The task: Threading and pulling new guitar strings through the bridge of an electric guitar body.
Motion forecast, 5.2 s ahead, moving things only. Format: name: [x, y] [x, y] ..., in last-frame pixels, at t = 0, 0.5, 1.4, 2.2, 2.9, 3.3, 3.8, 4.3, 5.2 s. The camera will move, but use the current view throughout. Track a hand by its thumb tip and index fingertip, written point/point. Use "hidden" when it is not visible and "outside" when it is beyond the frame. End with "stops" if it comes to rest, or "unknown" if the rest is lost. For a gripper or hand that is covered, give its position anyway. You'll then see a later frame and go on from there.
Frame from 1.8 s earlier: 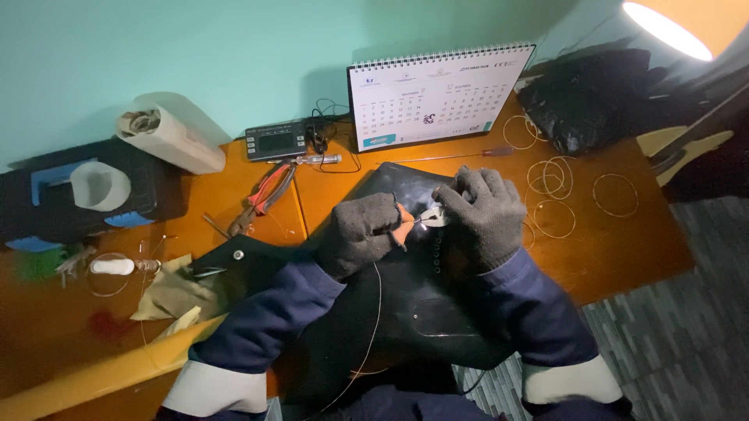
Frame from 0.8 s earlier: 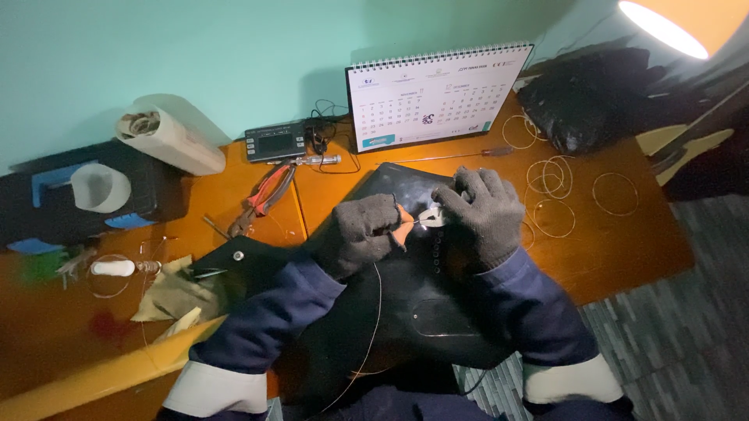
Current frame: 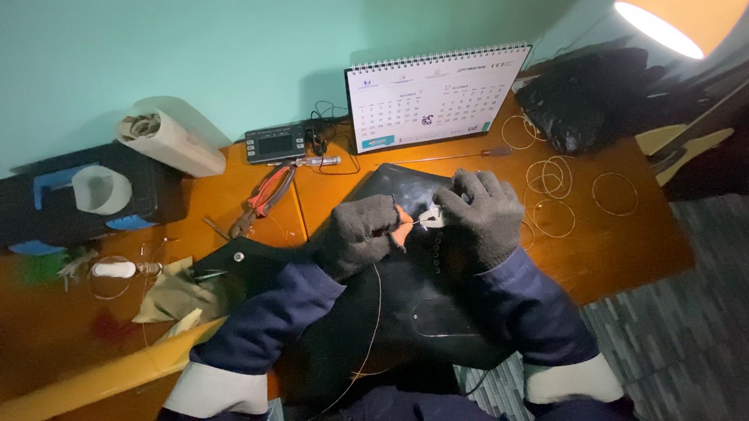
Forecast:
thin metal guitar string: [380, 299] [384, 300] [382, 303] [384, 302] [396, 301] stops
left hand: [418, 218]/[413, 216] [411, 229]/[409, 222] [419, 223]/[413, 224] [414, 226]/[415, 218] [403, 229]/[408, 232] [404, 220]/[408, 210] [398, 226]/[409, 223] [411, 226]/[410, 220] [420, 217]/[418, 214]
right hand: [450, 185]/[440, 200] [449, 185]/[441, 198] [442, 191]/[438, 195] [434, 187]/[448, 195] [451, 184]/[444, 193] [442, 187]/[437, 189] [442, 193]/[440, 199] [458, 181]/[438, 188] [438, 185]/[429, 193]

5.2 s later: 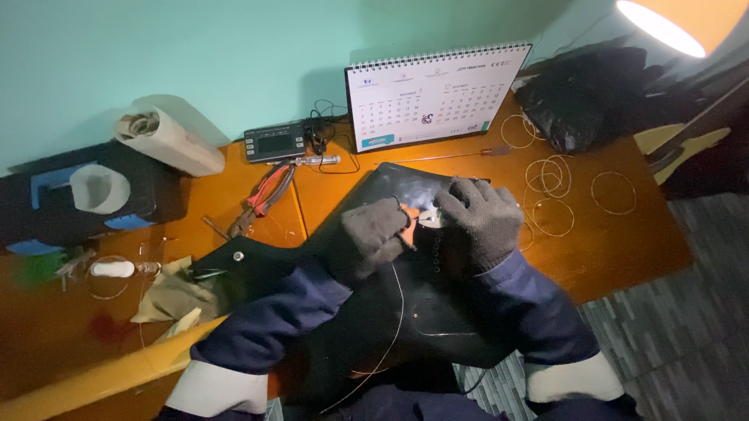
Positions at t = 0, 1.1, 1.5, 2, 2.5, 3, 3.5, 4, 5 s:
thin metal guitar string: [403, 302] [404, 305] [408, 302] [385, 300] [377, 307] [381, 305] [382, 304] [381, 302] [393, 304]
left hand: [422, 217]/[419, 214] [398, 215]/[403, 222] [403, 208]/[411, 218] [403, 219]/[409, 223] [397, 224]/[403, 234] [400, 230]/[404, 229] [403, 223]/[407, 228] [413, 232]/[402, 237] [414, 217]/[417, 223]
right hand: [439, 185]/[431, 193] [433, 199]/[434, 201] [445, 189]/[438, 196] [423, 197]/[438, 193] [436, 195]/[437, 213] [425, 200]/[435, 204] [435, 197]/[435, 197] [436, 200]/[435, 195] [436, 207]/[435, 201]

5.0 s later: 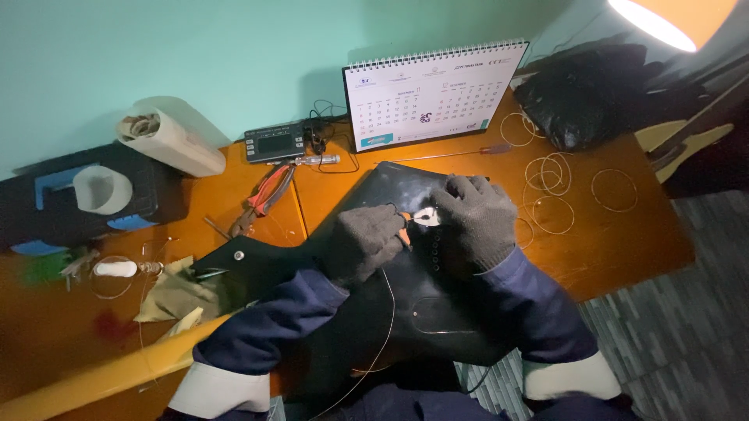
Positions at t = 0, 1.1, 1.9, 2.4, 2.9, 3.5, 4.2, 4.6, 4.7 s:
silver-jawed pliers: [428, 216] [428, 225] [430, 222] [431, 221] [429, 224] [434, 214] [433, 215] [454, 195] [449, 201]
left hand: [413, 216]/[416, 221] [400, 223]/[410, 228] [397, 220]/[408, 228] [397, 222]/[407, 226] [399, 222]/[405, 226] [406, 219]/[407, 215] [402, 219]/[403, 208] [399, 207]/[401, 199] [402, 215]/[402, 207]
right hand: [436, 206]/[435, 199] [434, 196]/[441, 204] [438, 191]/[443, 200] [438, 191]/[444, 196] [429, 194]/[441, 196] [453, 181]/[448, 193] [445, 182]/[446, 193] [436, 184]/[436, 191] [422, 200]/[423, 196]

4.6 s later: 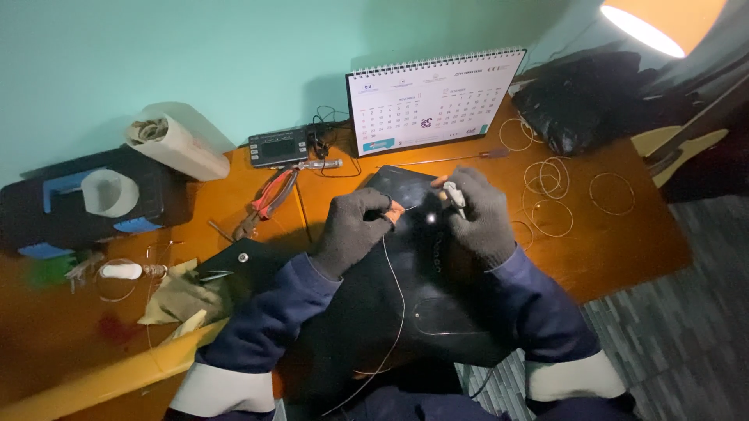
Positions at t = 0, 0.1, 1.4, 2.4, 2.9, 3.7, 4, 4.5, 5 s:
thin metal guitar string: [401, 292] [403, 293] [396, 296] [375, 296] [377, 297] [395, 299] [393, 300] stops
silver-jawed pliers: [454, 196] [448, 202] [428, 219] [426, 215] [425, 217] [429, 220] [427, 219] [429, 220] [431, 228]
left hand: [400, 209]/[402, 201] [403, 216]/[403, 209] [406, 217]/[406, 214] [407, 212]/[400, 214] [410, 220]/[400, 216] [419, 218]/[411, 212] [409, 219]/[406, 205] [420, 244]/[407, 236] [414, 243]/[401, 241]
right hand: [436, 185]/[436, 193] [423, 202]/[424, 198] [415, 226]/[415, 208] [433, 189]/[437, 199] [431, 193]/[435, 203] [438, 199]/[436, 203] [452, 189]/[433, 199] [446, 194]/[435, 203] [435, 210]/[438, 214]

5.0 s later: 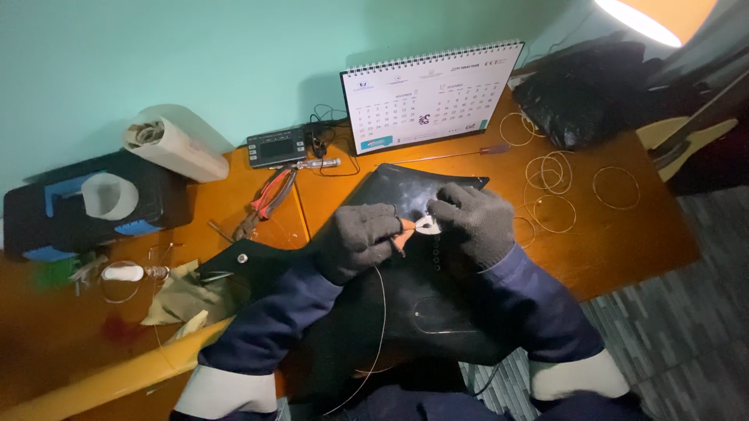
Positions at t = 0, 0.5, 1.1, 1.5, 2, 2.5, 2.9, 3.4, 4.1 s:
silver-jawed pliers: [428, 226] [428, 227] [438, 223] [428, 235] [428, 237] [413, 252] [416, 249] stops
left hand: [410, 242]/[397, 240] [405, 238]/[399, 231] [418, 207]/[410, 201] [411, 216]/[410, 206] [408, 221]/[407, 211] [409, 226]/[409, 211] [412, 224]/[409, 208] [407, 226]/[412, 215] [404, 220]/[406, 214]
right hand: [432, 207]/[435, 212] [431, 209]/[432, 212] [430, 207]/[426, 196] [407, 237]/[418, 204] [411, 229]/[418, 220] [416, 228]/[427, 217] [417, 220]/[423, 222] [414, 234]/[429, 220] [416, 212]/[419, 217]

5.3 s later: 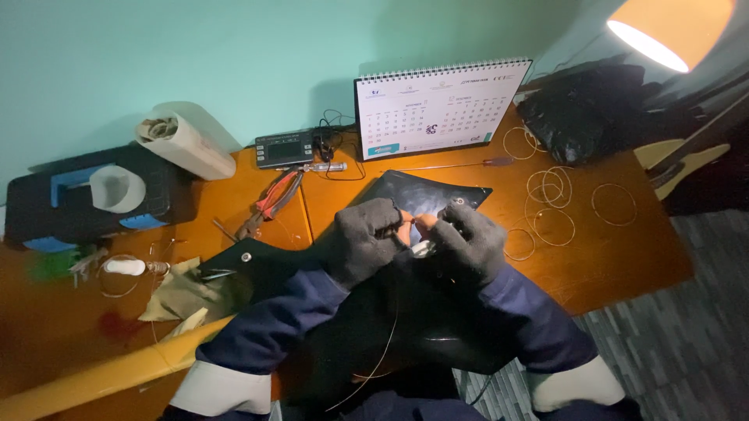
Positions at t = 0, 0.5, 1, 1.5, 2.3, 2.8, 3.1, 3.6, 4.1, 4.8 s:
thin metal guitar string: [398, 302] [383, 298] [386, 301] [386, 301] [385, 300] [399, 300] [399, 300] [399, 301] [401, 304] [391, 301]
silver-jawed pliers: [425, 248] [431, 219] [426, 222] [426, 222] [427, 226] [434, 228] [432, 229] [438, 232] stops
left hand: [411, 210]/[407, 208] [410, 220]/[399, 223] [410, 220]/[402, 225] [414, 223]/[402, 224] [417, 230]/[404, 228] [416, 230]/[411, 226] [427, 226]/[416, 220] [418, 224]/[414, 227] [425, 232]/[419, 228] [430, 225]/[401, 226]
right hand: [417, 214]/[434, 226] [455, 193]/[446, 200] [460, 193]/[427, 188] [453, 189]/[431, 194] [442, 195]/[433, 197] [438, 204]/[440, 206] [439, 206]/[439, 203] [449, 196]/[450, 208] [448, 200]/[445, 211] [458, 195]/[456, 218]

